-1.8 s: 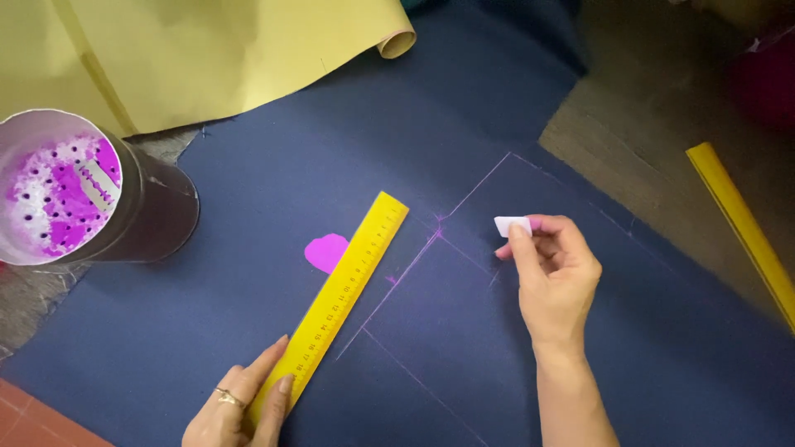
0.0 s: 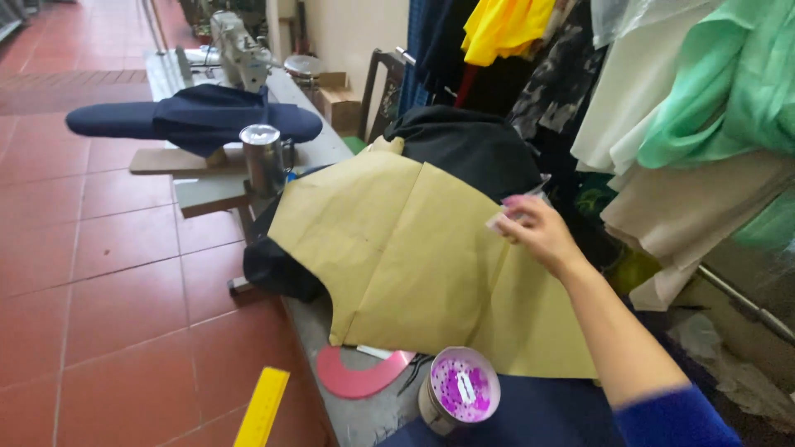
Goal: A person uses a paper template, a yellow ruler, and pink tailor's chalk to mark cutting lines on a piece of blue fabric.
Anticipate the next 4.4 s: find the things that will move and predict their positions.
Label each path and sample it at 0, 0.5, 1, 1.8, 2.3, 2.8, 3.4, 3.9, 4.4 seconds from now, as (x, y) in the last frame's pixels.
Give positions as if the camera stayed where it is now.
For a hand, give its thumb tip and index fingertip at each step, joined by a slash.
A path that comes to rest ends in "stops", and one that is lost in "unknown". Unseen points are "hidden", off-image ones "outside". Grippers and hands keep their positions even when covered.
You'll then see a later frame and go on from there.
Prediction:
pale pink tailor's chalk: (499, 222) (508, 188) outside outside outside outside outside stops
tan paper template: (429, 261) (441, 249) outside outside outside outside outside outside outside
right hand: (499, 219)/(505, 216) (503, 185)/(505, 184) outside outside outside outside outside stops

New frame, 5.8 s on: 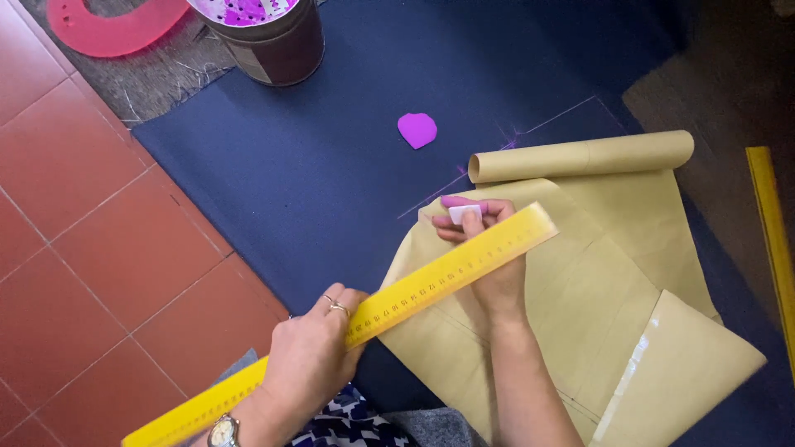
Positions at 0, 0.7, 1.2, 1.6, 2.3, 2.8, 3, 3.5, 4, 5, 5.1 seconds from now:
yellow ruler: (366, 319) (274, 265) (285, 292) (280, 289) (279, 294) (277, 295) (276, 294) (276, 291) (276, 292) (265, 281) (269, 287)
pale pink tailor's chalk: (465, 214) (459, 218) (454, 217) (424, 200) (429, 184) (442, 181) (441, 182) (468, 179) (459, 180) (393, 194) (394, 193)
tan paper template: (565, 296) (537, 274) (533, 261) (519, 251) stops
left hand: (362, 333)/(364, 307) (291, 281)/(261, 274) (283, 333)/(260, 277) (280, 335)/(253, 276) (273, 340)/(252, 280) (269, 338)/(249, 281) (272, 338)/(249, 279) (272, 333)/(249, 277) (272, 334)/(251, 277) (265, 324)/(237, 268) (267, 326)/(246, 270)
right hand: (459, 208)/(463, 205) (463, 214)/(459, 219) (459, 214)/(456, 219) (426, 198)/(422, 199) (433, 182)/(431, 185) (448, 181)/(448, 188) (447, 184)/(445, 188) (475, 181)/(471, 184) (466, 181)/(462, 183) (394, 193)/(395, 195) (394, 193)/(397, 195)

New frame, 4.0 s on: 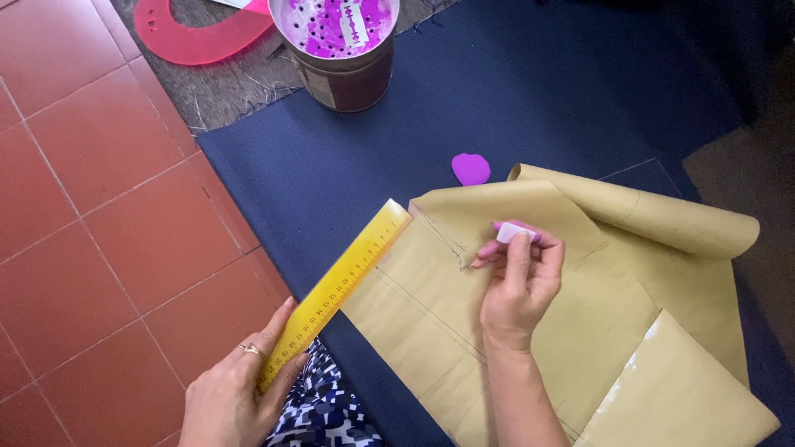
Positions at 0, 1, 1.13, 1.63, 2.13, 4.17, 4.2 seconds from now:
yellow ruler: (311, 317) (302, 304) (305, 312) (307, 311) (305, 303) (214, 267) (234, 269)
pale pink tailor's chalk: (515, 233) (447, 239) (448, 239) (449, 237) (458, 240) outside outside
tan paper template: (571, 314) (571, 314) (571, 314) (571, 314) (571, 314) outside outside
left hand: (301, 360)/(288, 298) (296, 350)/(276, 287) (299, 352)/(285, 291) (301, 349)/(285, 290) (307, 348)/(284, 285) (230, 338)/(209, 310) (230, 338)/(209, 310)
right hand: (523, 236)/(518, 236) (449, 239)/(448, 240) (449, 239)/(450, 240) (450, 239)/(452, 238) (467, 241)/(463, 243) outside outside

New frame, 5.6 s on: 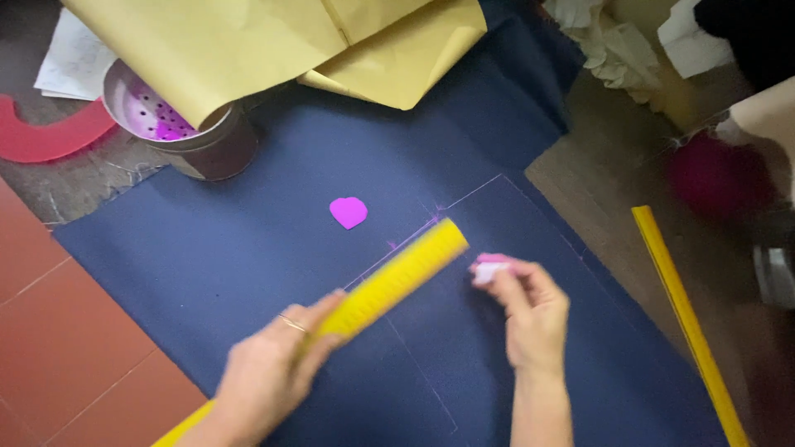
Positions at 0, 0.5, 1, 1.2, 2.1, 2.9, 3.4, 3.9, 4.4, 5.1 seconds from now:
yellow ruler: (342, 323) (327, 295) (333, 288) (335, 289) (336, 288) (339, 287) (340, 286) (339, 287) (337, 287) (123, 164)
pale pink tailor's chalk: (491, 271) (469, 201) (455, 203) (457, 203) (455, 206) (454, 206) (456, 211) (446, 215) (443, 213) (513, 265)
left hand: (336, 342)/(338, 294) (318, 310)/(320, 266) (319, 307)/(321, 266) (320, 308)/(322, 268) (322, 307)/(323, 269) (324, 307)/(326, 267) (325, 306)/(326, 267) (325, 307)/(326, 267) (326, 309)/(326, 267) (120, 163)/(95, 140)
right hand: (494, 273)/(490, 266) (468, 202)/(470, 200) (454, 207)/(454, 201) (456, 207)/(457, 202) (454, 208)/(454, 205) (449, 209)/(451, 207) (452, 211)/(453, 213) (441, 216)/(445, 219) (440, 213)/(443, 218) (514, 268)/(521, 266)

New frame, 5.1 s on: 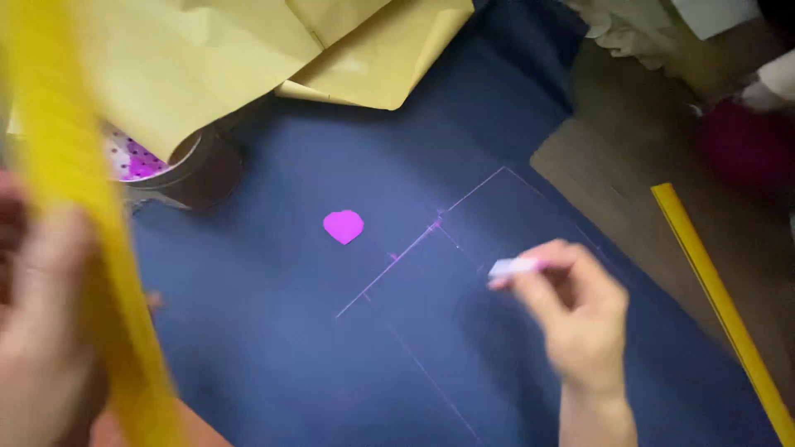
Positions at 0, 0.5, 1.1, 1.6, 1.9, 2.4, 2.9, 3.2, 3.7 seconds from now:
yellow ruler: (81, 211) (469, 322) (538, 344) (537, 341) (536, 340) (537, 336) stops
pale pink tailor's chalk: (512, 267) (555, 382) (599, 385) (599, 383) (599, 384) (602, 379) (498, 275) (557, 306) (562, 315)
left hand: (73, 213)/(49, 189) (434, 330)/(437, 328) (434, 298)/(438, 255) (436, 297)/(443, 254) (436, 300)/(446, 259) stops
right hand: (513, 271)/(520, 269) (559, 388)/(556, 382) (600, 390)/(600, 390) (602, 387)/(603, 387) (601, 389)/(604, 389) (606, 383)/(606, 382) (497, 280)/(501, 277) (559, 310)/(566, 312) (560, 321)/(570, 322)

